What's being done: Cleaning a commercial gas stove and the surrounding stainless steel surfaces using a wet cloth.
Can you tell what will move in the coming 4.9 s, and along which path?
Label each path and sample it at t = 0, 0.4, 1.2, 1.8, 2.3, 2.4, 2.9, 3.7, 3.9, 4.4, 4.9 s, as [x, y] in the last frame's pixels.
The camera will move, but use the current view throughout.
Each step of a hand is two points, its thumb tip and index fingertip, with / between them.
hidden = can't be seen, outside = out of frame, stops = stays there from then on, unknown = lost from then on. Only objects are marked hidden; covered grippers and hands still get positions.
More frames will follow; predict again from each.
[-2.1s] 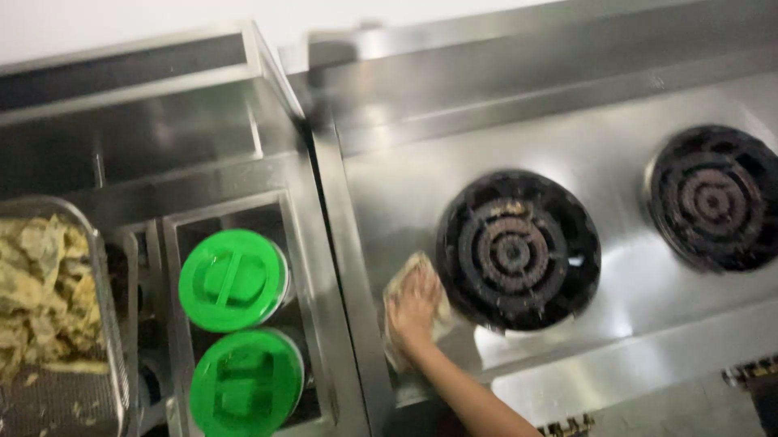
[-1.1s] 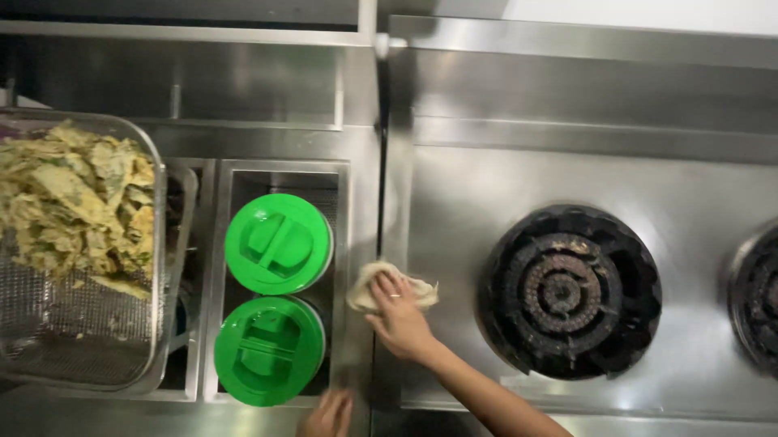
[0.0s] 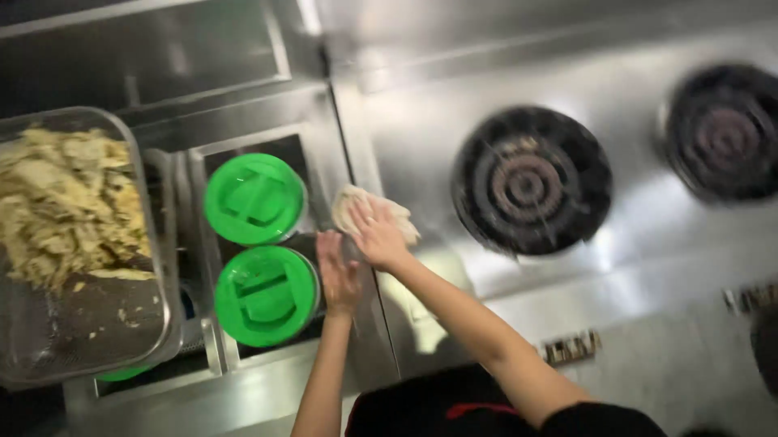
beige cleaning cloth: [371, 215] [411, 339] [564, 292] [768, 245] outside outside outside outside outside outside outside
left hand: [357, 258]/[339, 231] [399, 329]/[386, 300] [580, 284]/[568, 256] outside outside outside outside outside outside outside outside
right hand: [354, 237]/[353, 204] [376, 368]/[373, 348] outside/[665, 433] [765, 405]/[752, 396] outside outside outside outside outside outside outside

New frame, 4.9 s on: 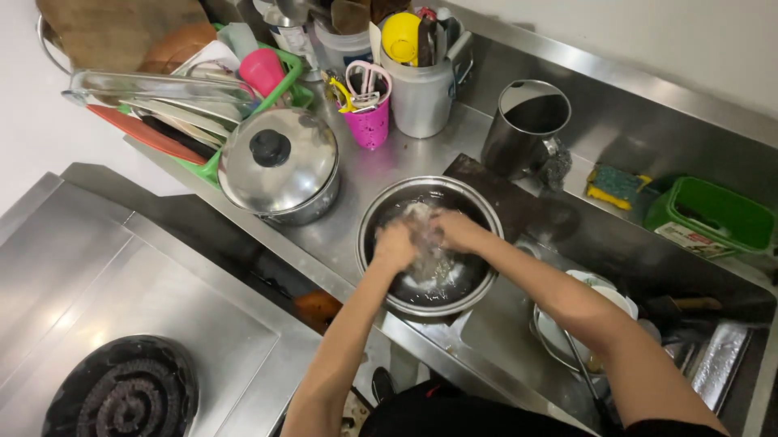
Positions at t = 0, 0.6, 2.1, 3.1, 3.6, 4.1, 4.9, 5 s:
beige cleaning cloth: [423, 237] [421, 233] [437, 233] [427, 239] [441, 200] [448, 214] [430, 198] [432, 192]
left hand: [418, 244]/[404, 225] [423, 218]/[416, 217] [433, 247]/[429, 210] [439, 264]/[436, 231] [431, 229]/[426, 214] [453, 229]/[439, 210] [449, 233]/[453, 231] [449, 227]/[449, 226]
right hand: [424, 250]/[420, 217] [437, 224]/[443, 213] [436, 226]/[433, 227] [434, 244]/[433, 239] [463, 179]/[461, 180] [456, 191]/[438, 199] [410, 189]/[416, 202] [417, 178]/[425, 198]

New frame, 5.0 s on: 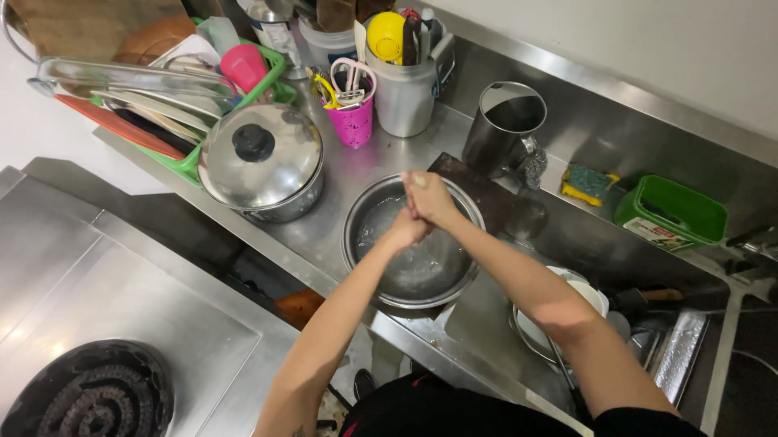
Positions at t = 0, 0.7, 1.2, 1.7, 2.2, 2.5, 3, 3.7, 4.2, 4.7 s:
beige cleaning cloth: [417, 189] [437, 208] [419, 205] [391, 204] [214, 334] outside outside outside outside outside
left hand: [433, 224]/[432, 224] [423, 210]/[421, 211] [431, 216]/[419, 175] [393, 202]/[379, 188] [186, 351]/[187, 349] outside outside outside outside outside
right hand: [403, 175]/[410, 195] [454, 178]/[457, 196] [416, 192]/[409, 194] [411, 235]/[408, 209] [243, 293]/[248, 287] [175, 426]/[166, 425] outside outside outside outside

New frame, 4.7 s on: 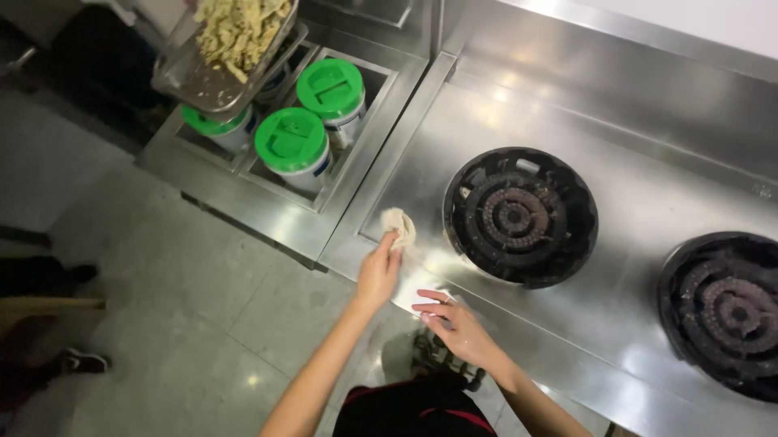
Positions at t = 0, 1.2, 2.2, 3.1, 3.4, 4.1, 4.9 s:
beige cleaning cloth: [397, 228] [400, 108] [259, 203] [307, 229] [233, 195] [246, 173] hidden
wire basket of fried food with drip tray: [231, 49] [231, 49] [231, 49] [231, 49] [231, 49] [231, 49] [245, 30]
left hand: [399, 249]/[395, 235] [309, 151]/[316, 140] [213, 212]/[217, 200] [150, 163]/[152, 153] [148, 165]/[149, 155] [169, 128]/[170, 122] [191, 59]/[201, 38]
right hand: [423, 317]/[414, 309] [384, 120]/[395, 99] [254, 222]/[248, 206] [305, 246]/[312, 225] [219, 210]/[223, 189] [234, 185]/[242, 172] [278, 95]/[289, 89]

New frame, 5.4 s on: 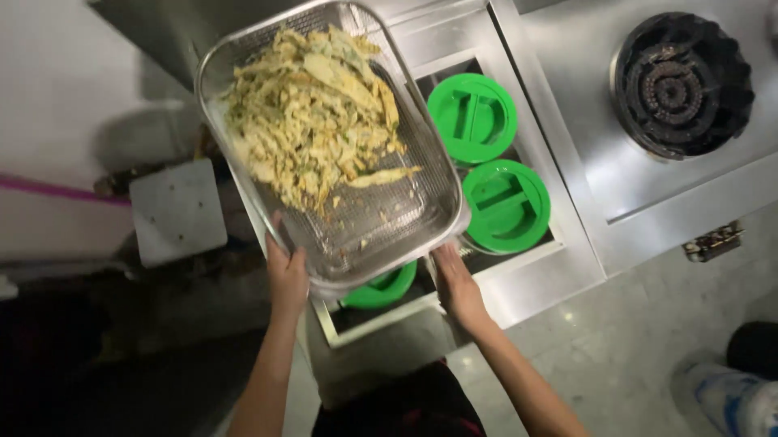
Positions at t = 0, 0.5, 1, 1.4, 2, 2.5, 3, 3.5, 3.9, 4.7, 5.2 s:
beige cleaning cloth: hidden [431, 357] [331, 353] [277, 234] [236, 131] [238, 116] [260, 193] [352, 379] [379, 333] [670, 221] [530, 152]
left hand: [301, 249]/[279, 215] [250, 337]/[232, 318] [257, 418]/[259, 422] [228, 396]/[233, 401] [212, 392]/[219, 389] [232, 396]/[235, 392] [213, 392]/[221, 387] [280, 410]/[282, 402] [309, 398]/[310, 391] [482, 334]/[479, 328] [454, 332]/[448, 335]
right hand: [441, 274]/[437, 251] [452, 392]/[422, 366] [311, 378]/[310, 348] [274, 258]/[273, 228] [234, 147]/[231, 122] [234, 101]/[244, 100] [259, 215]/[261, 188] [357, 396]/[359, 372] [372, 341]/[384, 319] [648, 235]/[671, 216] [534, 187]/[523, 156]

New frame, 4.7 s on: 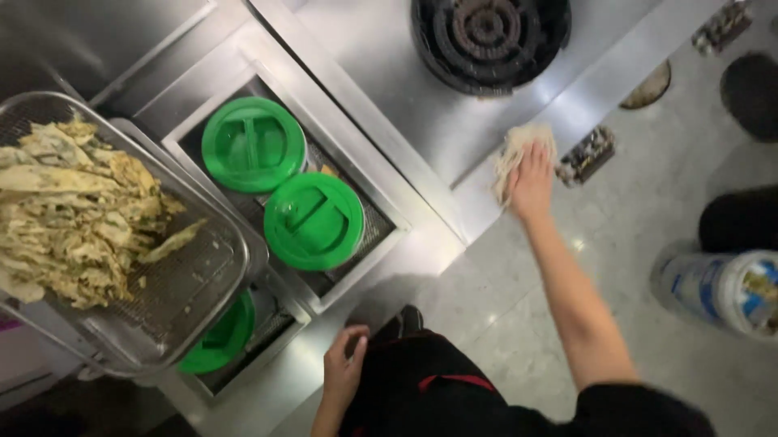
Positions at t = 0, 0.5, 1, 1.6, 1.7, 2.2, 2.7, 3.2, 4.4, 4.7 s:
beige cleaning cloth: [524, 155] [357, 140] [267, 64] [178, 140] [188, 122] [299, 58] [267, 13] [385, 147] [550, 90] [639, 4]
left hand: [362, 337]/[363, 331] [373, 329]/[371, 333] [347, 176]/[353, 200] [355, 235]/[372, 230] [348, 233]/[367, 229] [380, 266]/[397, 253] [374, 264]/[387, 248] [406, 231]/[422, 225] [618, 138]/[607, 144] [737, 45]/[711, 62]
right hand: [509, 176]/[523, 150] [374, 174]/[349, 148] [278, 76]/[263, 65] [181, 156]/[181, 162] [209, 122]/[187, 125] [307, 81]/[291, 46] [268, 13]/outside [393, 169]/[386, 131] [554, 106]/[551, 90] [642, 20]/[640, 7]

